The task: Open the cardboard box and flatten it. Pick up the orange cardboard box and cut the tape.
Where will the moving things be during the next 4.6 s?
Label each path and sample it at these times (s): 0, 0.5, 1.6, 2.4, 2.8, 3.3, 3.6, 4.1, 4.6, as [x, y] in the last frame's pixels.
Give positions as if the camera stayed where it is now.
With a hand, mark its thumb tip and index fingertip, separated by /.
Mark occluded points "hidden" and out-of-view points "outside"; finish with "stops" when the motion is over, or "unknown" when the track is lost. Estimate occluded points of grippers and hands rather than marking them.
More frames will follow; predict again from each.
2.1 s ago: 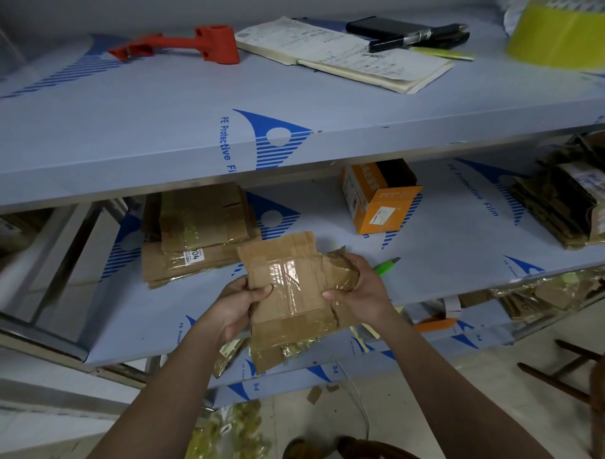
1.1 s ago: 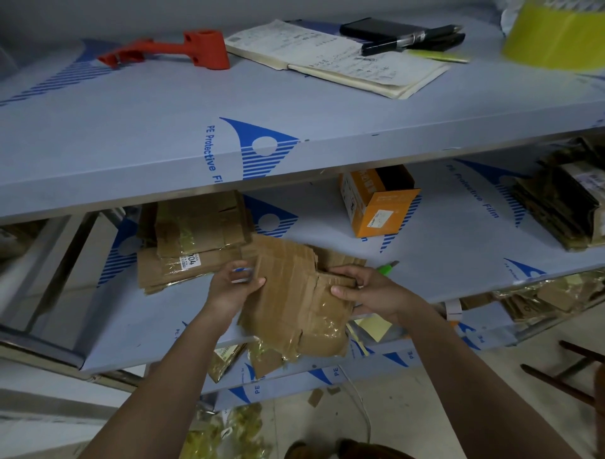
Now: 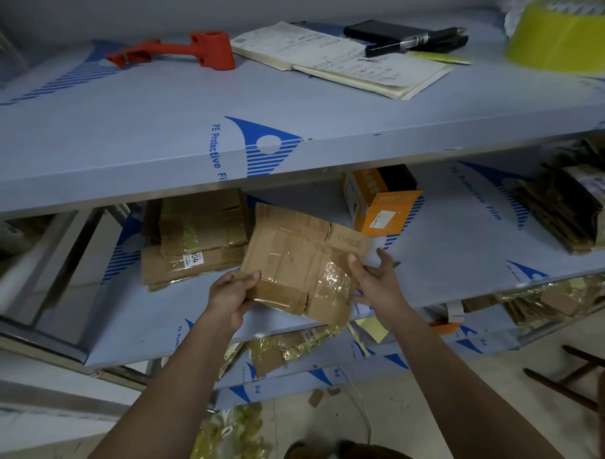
flattened brown cardboard box with clear tape: [302, 265] [301, 273] [241, 295] [240, 293] [249, 293] stops
orange cardboard box: [381, 200] [381, 200] [381, 200] [381, 200] [377, 201] [344, 224] [356, 203] [377, 218] [377, 217]
left hand: [260, 276]/[251, 274] [256, 280]/[256, 284] [247, 316]/[236, 280] [321, 276]/[314, 254] [342, 274]/[320, 257] [364, 224]/[333, 196] [374, 231]/[367, 191] [376, 220]/[383, 199] [367, 224]/[385, 198]
right hand: [348, 259]/[370, 247] [347, 262]/[345, 250] [267, 304]/[276, 276] [386, 228]/[403, 188] [402, 196]/[400, 200] [396, 213]/[385, 217] [410, 226]/[410, 220] [420, 256]/[419, 240] [388, 273]/[384, 270]

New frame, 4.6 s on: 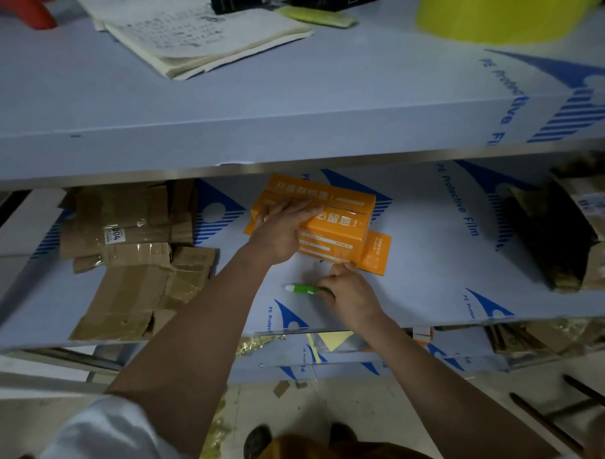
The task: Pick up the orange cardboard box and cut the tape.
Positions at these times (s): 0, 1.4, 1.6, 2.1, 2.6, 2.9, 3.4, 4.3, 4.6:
orange cardboard box: [317, 221] [292, 272] [285, 277] [293, 275] [293, 276] [292, 277] stops
green utility knife: [306, 289] [361, 251] [347, 245] [268, 215] [262, 220] [259, 220] [254, 222] [267, 235] [285, 248]
left hand: [296, 228]/[321, 200] [264, 241]/[231, 217] [258, 249]/[217, 233] [258, 242]/[214, 230] [247, 246]/[213, 229] stops
right hand: [316, 287]/[315, 283] [345, 249]/[350, 250] [334, 246]/[329, 236] [259, 218]/[256, 218] [251, 219]/[257, 224] [246, 218]/[253, 223] [240, 219]/[247, 223] [254, 234]/[263, 241] [269, 247]/[278, 255]

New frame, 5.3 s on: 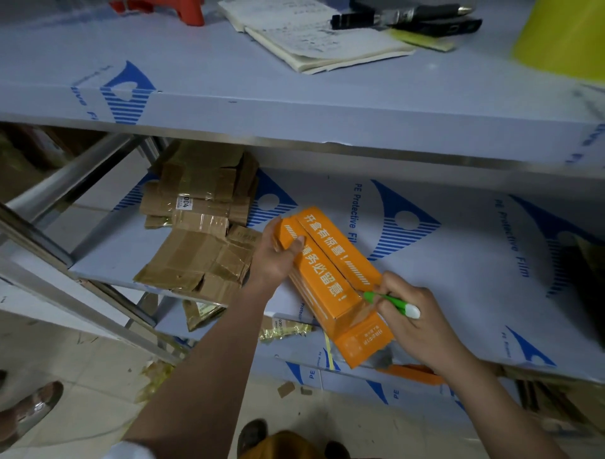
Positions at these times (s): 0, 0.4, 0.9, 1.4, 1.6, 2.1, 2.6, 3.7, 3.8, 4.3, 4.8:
orange cardboard box: [329, 274] [336, 265] [347, 259] stops
green utility knife: [392, 304] [444, 295] [454, 281] [444, 273] [442, 271] [439, 287] [444, 302] [440, 266] [441, 267] [441, 272] [445, 295]
left hand: [301, 232]/[279, 214] [310, 236]/[280, 228] [353, 256]/[346, 230] [364, 267]/[348, 230] stops
right hand: [376, 298]/[387, 309] [433, 282]/[433, 295] [446, 268]/[442, 263] [427, 257]/[430, 258] [426, 255]/[428, 256] [423, 272]/[425, 276] [426, 285]/[427, 290] [426, 252]/[429, 255] [425, 252]/[428, 254] [423, 257]/[424, 259] [423, 280]/[426, 284]

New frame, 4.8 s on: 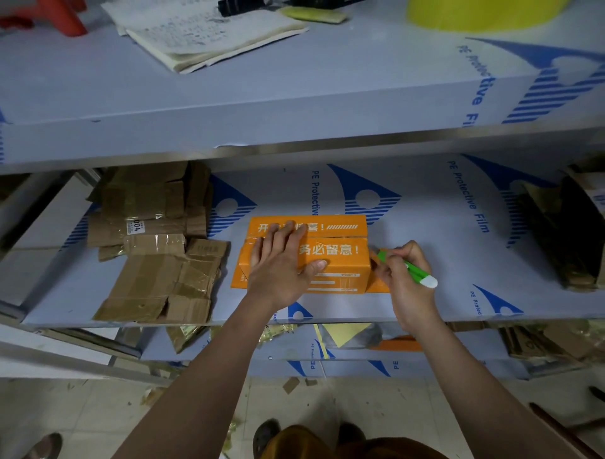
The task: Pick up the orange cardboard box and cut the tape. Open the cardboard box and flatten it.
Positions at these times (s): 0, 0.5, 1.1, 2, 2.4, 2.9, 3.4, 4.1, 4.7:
orange cardboard box: [307, 254] [310, 245] [278, 250] [293, 244] [292, 245] [292, 246] [292, 244] [293, 244] [286, 253]
green utility knife: [407, 269] [418, 286] [351, 275] [388, 245] [382, 252] [373, 255] [381, 274] [386, 279] [386, 279]
left hand: [323, 256]/[302, 220] [303, 237]/[274, 204] [270, 229]/[229, 238] [324, 255]/[314, 218] [314, 256]/[310, 221] [314, 254]/[309, 220] [315, 252]/[311, 219] [323, 244]/[310, 217] [286, 245]/[236, 224]
right hand: [385, 258]/[387, 262] [397, 269]/[397, 270] [337, 259]/[340, 262] [374, 231]/[376, 234] [369, 238]/[371, 240] [361, 241]/[362, 245] [365, 258]/[366, 261] [389, 239]/[388, 214] [292, 256]/[316, 230]

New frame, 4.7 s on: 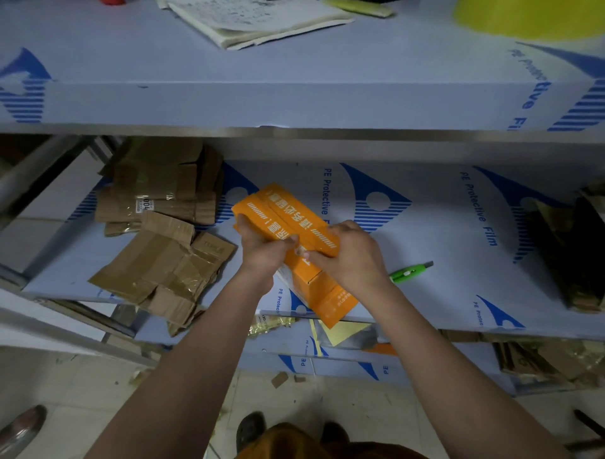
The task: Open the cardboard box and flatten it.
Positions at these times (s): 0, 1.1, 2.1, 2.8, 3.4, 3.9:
orange cardboard box: [295, 246] [308, 243] [341, 227] [326, 240] [311, 244] [294, 239]
left hand: [296, 237]/[247, 213] [300, 238]/[252, 206] [325, 215]/[334, 170] [326, 239]/[350, 227] [307, 234]/[323, 225] [262, 258]/[243, 231]
right hand: [302, 249]/[327, 226] [336, 213]/[347, 237] [351, 273]/[360, 265] [371, 235]/[401, 198] [367, 259]/[373, 205] [363, 263]/[341, 234]

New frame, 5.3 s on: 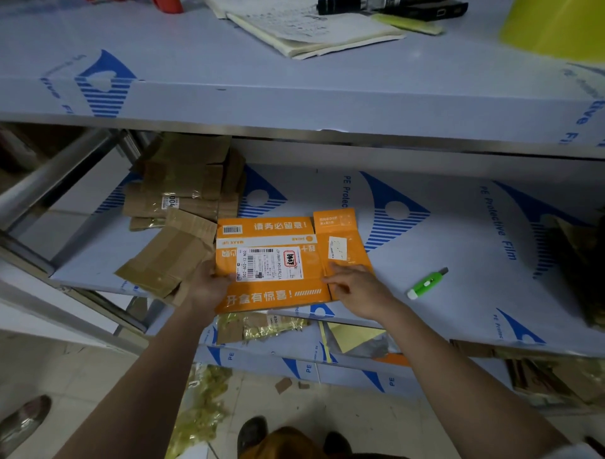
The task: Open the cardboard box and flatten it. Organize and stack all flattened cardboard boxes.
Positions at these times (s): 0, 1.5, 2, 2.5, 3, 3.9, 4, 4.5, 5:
flattened brown cardboard box with clear tape: [174, 256] [200, 266] [203, 199] [254, 215] [262, 215] [223, 227] [209, 229] [171, 256] hidden
orange cardboard box: [288, 261] [271, 231] stops
flattened brown cardboard box with yellowish tape: [185, 166] [185, 166] [185, 166] [188, 169] [146, 157] [203, 220] [199, 223] [169, 264] [182, 269]
left hand: [234, 274]/[224, 263] [169, 263]/[148, 254] [132, 211]/[132, 209] [163, 194]/[163, 193] [142, 211]/[149, 204] [192, 254]/[199, 276] [170, 237]/[182, 261] [122, 274]/[105, 258] [166, 257]/[167, 234]
right hand: [330, 285]/[320, 279] [237, 275]/[246, 268] [229, 222]/[230, 204] [270, 236]/[277, 221] [264, 246]/[280, 229] [223, 248]/[248, 233] [225, 250]/[243, 233] [205, 269]/[217, 225] [187, 253]/[207, 233]

